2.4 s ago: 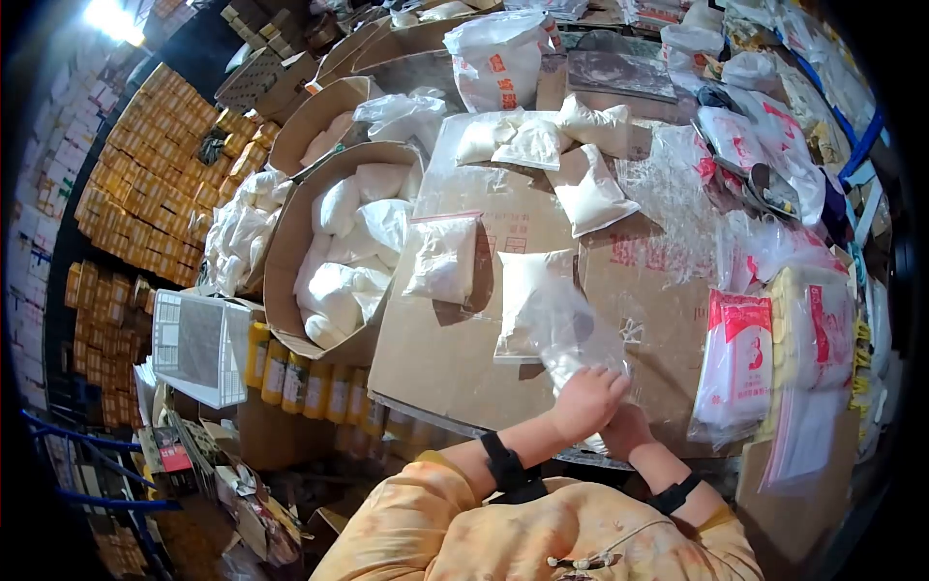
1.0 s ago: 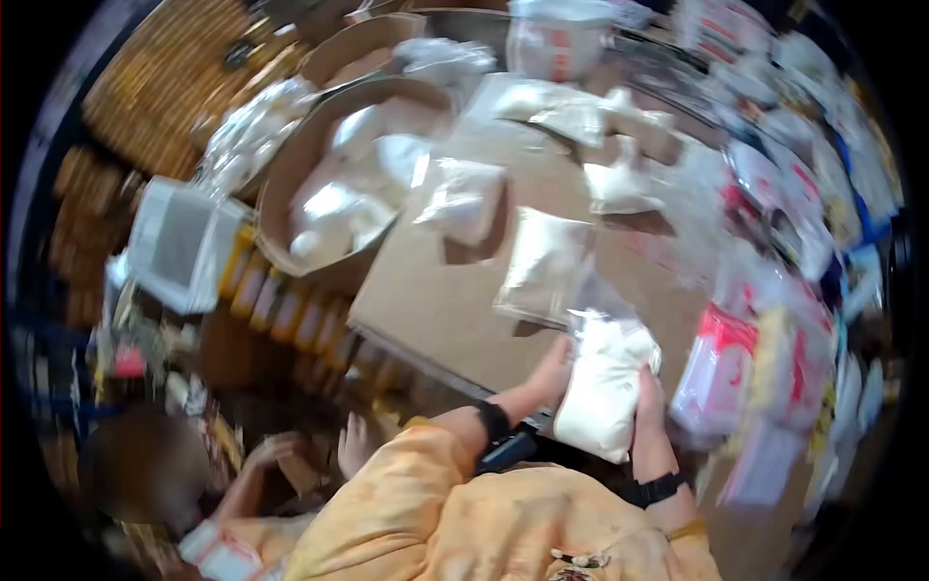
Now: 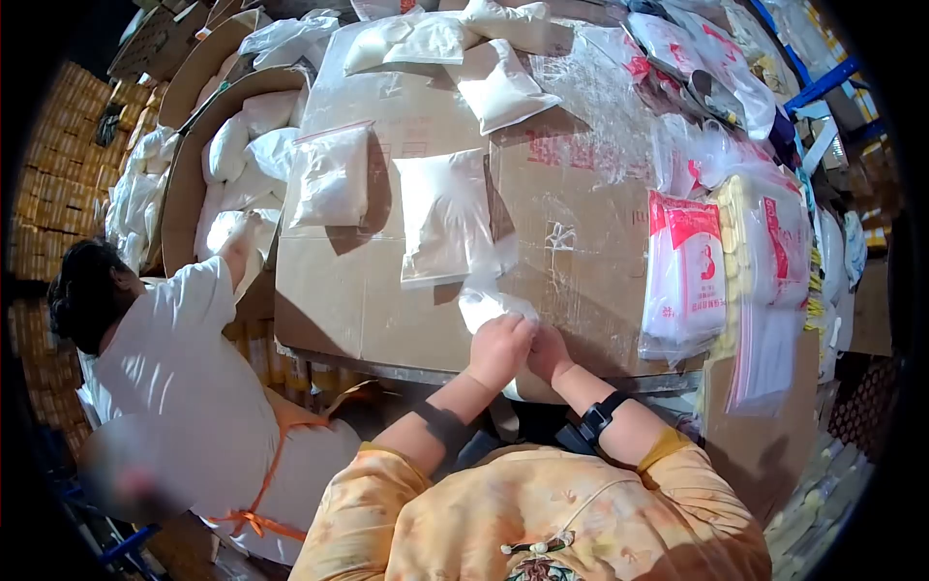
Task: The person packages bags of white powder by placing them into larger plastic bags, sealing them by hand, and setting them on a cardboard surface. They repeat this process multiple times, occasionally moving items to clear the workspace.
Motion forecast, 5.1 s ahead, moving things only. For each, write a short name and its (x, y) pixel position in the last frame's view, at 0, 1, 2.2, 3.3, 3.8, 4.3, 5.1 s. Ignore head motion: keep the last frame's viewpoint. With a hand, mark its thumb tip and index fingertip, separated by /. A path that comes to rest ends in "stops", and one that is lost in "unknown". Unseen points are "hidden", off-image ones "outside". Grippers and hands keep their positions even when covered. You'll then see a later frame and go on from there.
bag of white powder: (493, 312) (517, 340) (518, 346) (554, 356) (556, 364) (549, 352) (548, 360)
clear zip bag with red seal: (496, 288) (529, 279) (522, 306) (553, 359) (556, 364) (549, 356) (548, 365)
left hand: (528, 333)/(534, 322) (481, 307)/(478, 305) (495, 331)/(503, 326) (495, 370)/(484, 392) (531, 400)/(537, 382) (503, 387)/(506, 379) (491, 383)/(499, 375)
right hand: (518, 338)/(514, 331) (541, 313)/(527, 314) (546, 322)/(532, 318) (603, 359)/(608, 357) (578, 384)/(575, 381) (584, 376)/(580, 371) (599, 381)/(601, 377)

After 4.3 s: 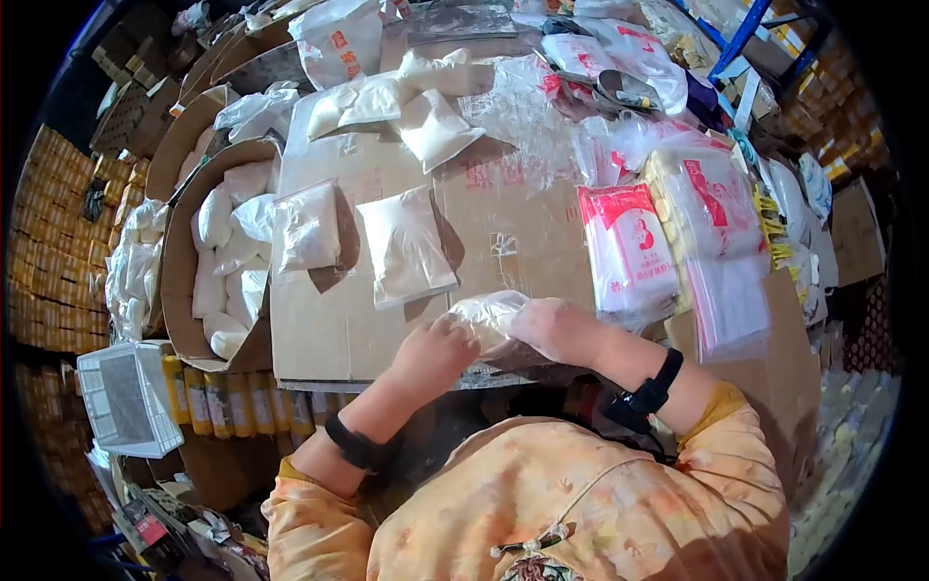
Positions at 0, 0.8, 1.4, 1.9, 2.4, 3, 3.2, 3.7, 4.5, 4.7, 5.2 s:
bag of white powder: (491, 322) (494, 332) (507, 335) (496, 335) (491, 333) (495, 321) (502, 320) (483, 319) stops
clear zip bag with red seal: (491, 325) (495, 336) (507, 336) (500, 336) (491, 333) (495, 319) (502, 317) (480, 322) stops
left hand: (458, 359)/(461, 353) (453, 363)/(460, 357) (486, 371)/(487, 362) (448, 361)/(452, 353) (470, 356)/(475, 320) (457, 327)/(462, 315) (463, 327)/(465, 320) (463, 333)/(462, 327) (456, 328)/(458, 327) stops
right hand: (524, 336)/(521, 334) (540, 340)/(542, 336) (535, 299)/(536, 293) (563, 321)/(560, 315) (516, 348)/(516, 310) (530, 311)/(525, 310) (537, 301)/(529, 303) (494, 332)/(497, 320) (480, 322)/(485, 317) stops

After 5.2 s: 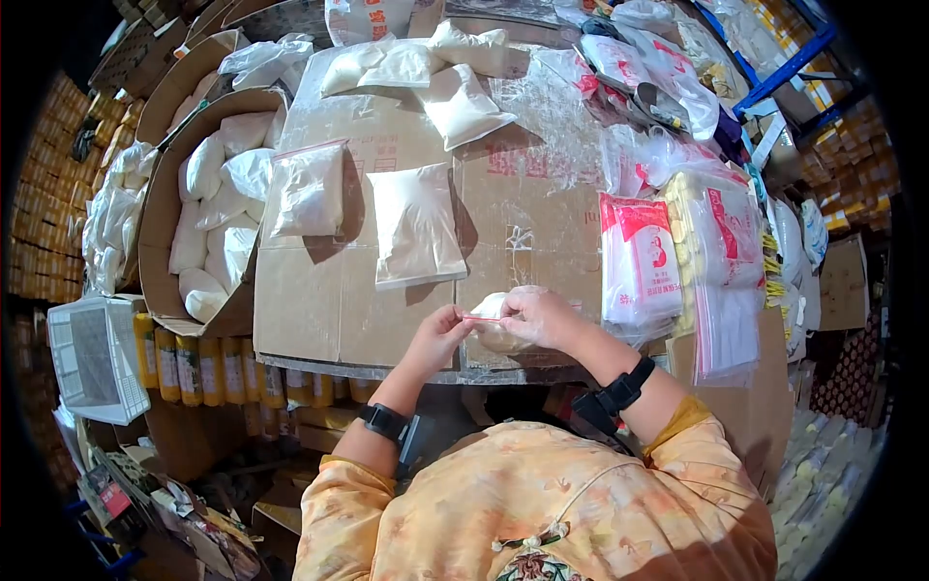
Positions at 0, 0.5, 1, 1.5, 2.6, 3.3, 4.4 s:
bag of white powder: (498, 322) (498, 323) hidden hidden (551, 338) (544, 333) (519, 343)
clear zip bag with red seal: (495, 321) (495, 322) (510, 343) (507, 348) (551, 338) (544, 333) (519, 343)
left hand: (472, 322)/(475, 324) (472, 322)/(474, 323) (472, 324)/(471, 320) (472, 323)/(469, 320) (530, 340)/(527, 333) (518, 339)/(518, 337) (469, 334)/(471, 333)
right hand: (503, 323)/(508, 317) (492, 320)/(497, 304) (481, 326)/(489, 319) (491, 323)/(496, 321) (583, 334)/(582, 331) (576, 326)/(575, 324) (498, 330)/(494, 323)

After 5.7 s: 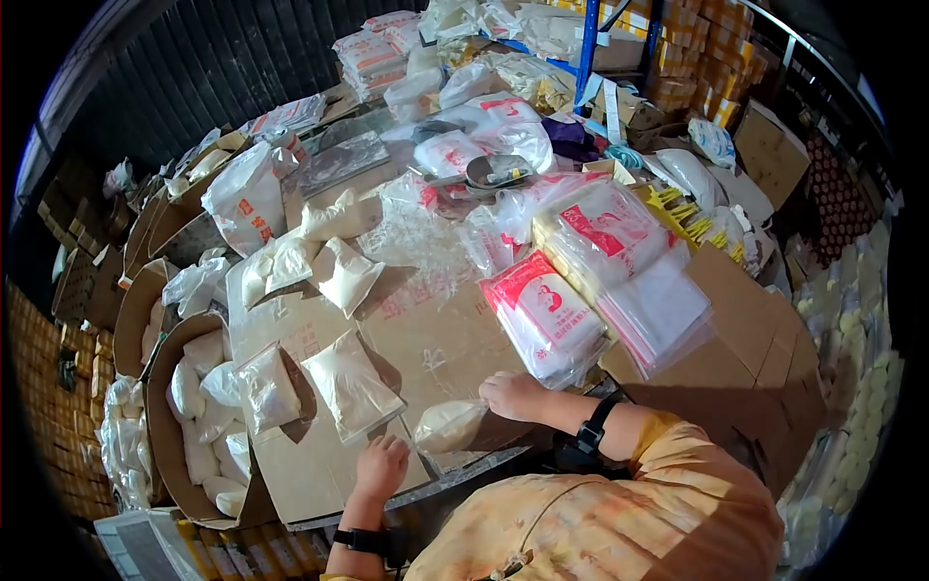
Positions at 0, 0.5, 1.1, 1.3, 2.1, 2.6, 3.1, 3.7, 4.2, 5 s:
bag of white powder: (450, 426) (469, 427) (441, 429) (444, 426) (399, 447) (278, 449) stops
clear zip bag with red seal: (450, 424) (468, 424) (441, 428) (445, 424) (396, 443) (275, 445) stops
clear zip bag with red seal: hidden hidden hidden hidden hidden hidden hidden (657, 310) (494, 340) (416, 416)
left hand: (406, 454)/(403, 454) (464, 431)/(461, 423) (400, 460)/(397, 459) (379, 469)/(376, 467) (388, 466)/(380, 444) (298, 470)/(278, 450) (345, 489)/(332, 472) (410, 459)/(408, 449) (496, 411)/(495, 386) (438, 425)/(444, 428)
right hand: (489, 399)/(490, 398) (479, 415)/(473, 411) (479, 405)/(478, 406) (488, 389)/(487, 389) (409, 467)/(403, 448) (360, 465)/(351, 456) (518, 375)/(519, 375) (662, 330)/(665, 327) (557, 356)/(557, 356) (457, 425)/(443, 421)

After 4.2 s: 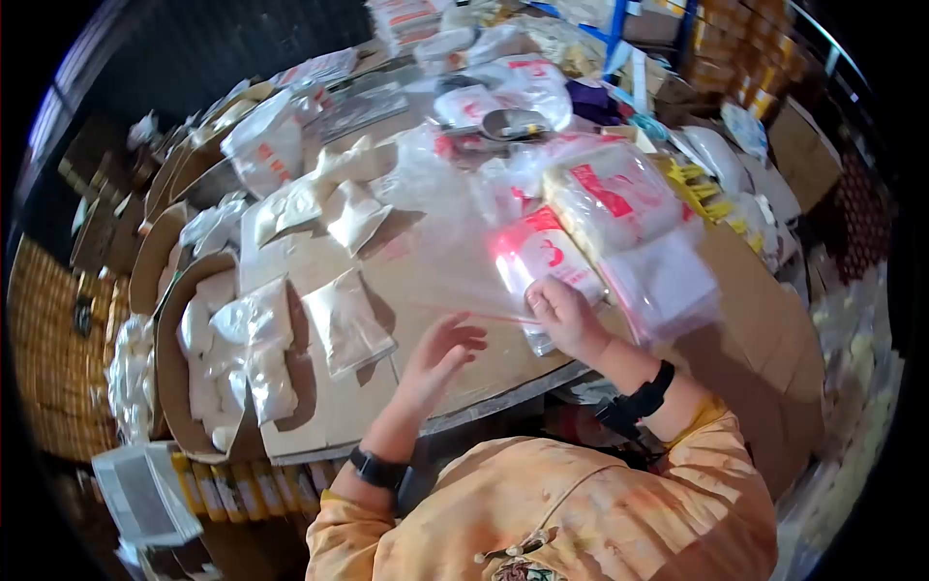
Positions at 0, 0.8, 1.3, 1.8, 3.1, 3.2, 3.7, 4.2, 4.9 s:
bag of white powder: (347, 322) (347, 322) (347, 322) (347, 322) (342, 324) (336, 324) (386, 323) (417, 360) (459, 363)
clear zip bag with red seal: (472, 276) (388, 346) (418, 367) (438, 381) (290, 414) (287, 412) (297, 381) (321, 380) (396, 341)
left hand: (461, 347)/(467, 323) (408, 359)/(414, 363) (419, 365)/(425, 366) (431, 374)/(438, 380) (274, 433)/(271, 440) (273, 428)/(270, 435) (281, 403)/(280, 409) (304, 399)/(302, 402) (387, 342)/(381, 349)
right hand: (535, 301)/(536, 301) (426, 359)/(413, 355) (433, 362)/(421, 360) (438, 383)/(442, 379) (353, 316)/(361, 321) (346, 310)/(350, 316) (398, 332)/(401, 321) (425, 356)/(440, 350) (469, 391)/(480, 384)

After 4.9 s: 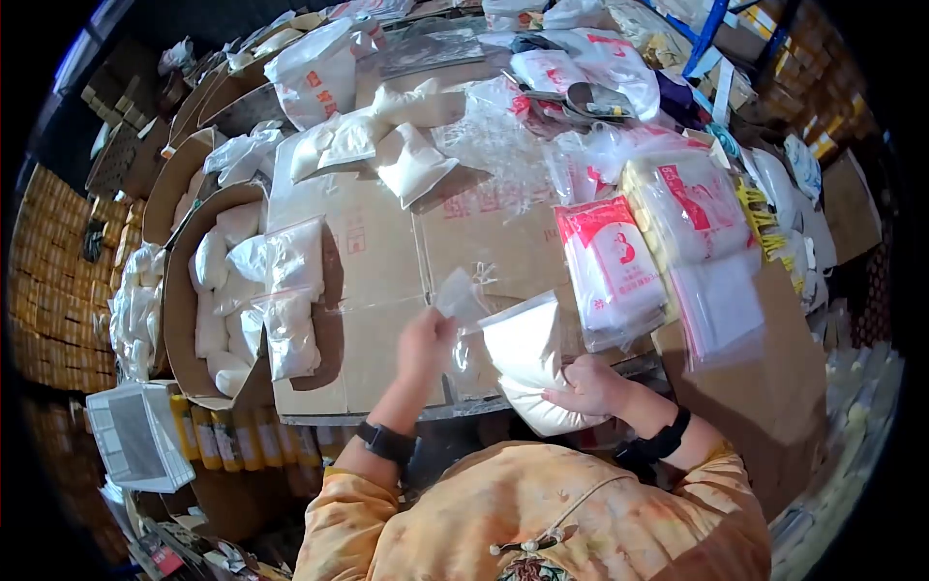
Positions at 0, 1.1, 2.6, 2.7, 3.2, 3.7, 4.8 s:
bag of white powder: (537, 363) (511, 378) (500, 343) (500, 343) (485, 352) (496, 382) (515, 355)
clear zip bag with red seal: (462, 322) (473, 323) (494, 305) (496, 302) (487, 319) (487, 345) (509, 354)
left hand: (452, 323)/(442, 329) (500, 326)/(498, 323) (466, 353)/(463, 350) (466, 354)/(465, 350) (463, 348)/(461, 358) (468, 362)/(489, 364) (471, 351)/(464, 356)
right hand: (545, 397)/(553, 389) (487, 349)/(485, 340) (530, 341)/(531, 337) (529, 342)/(530, 336) (507, 336)/(495, 342) (506, 341)/(494, 350) (549, 376)/(547, 358)

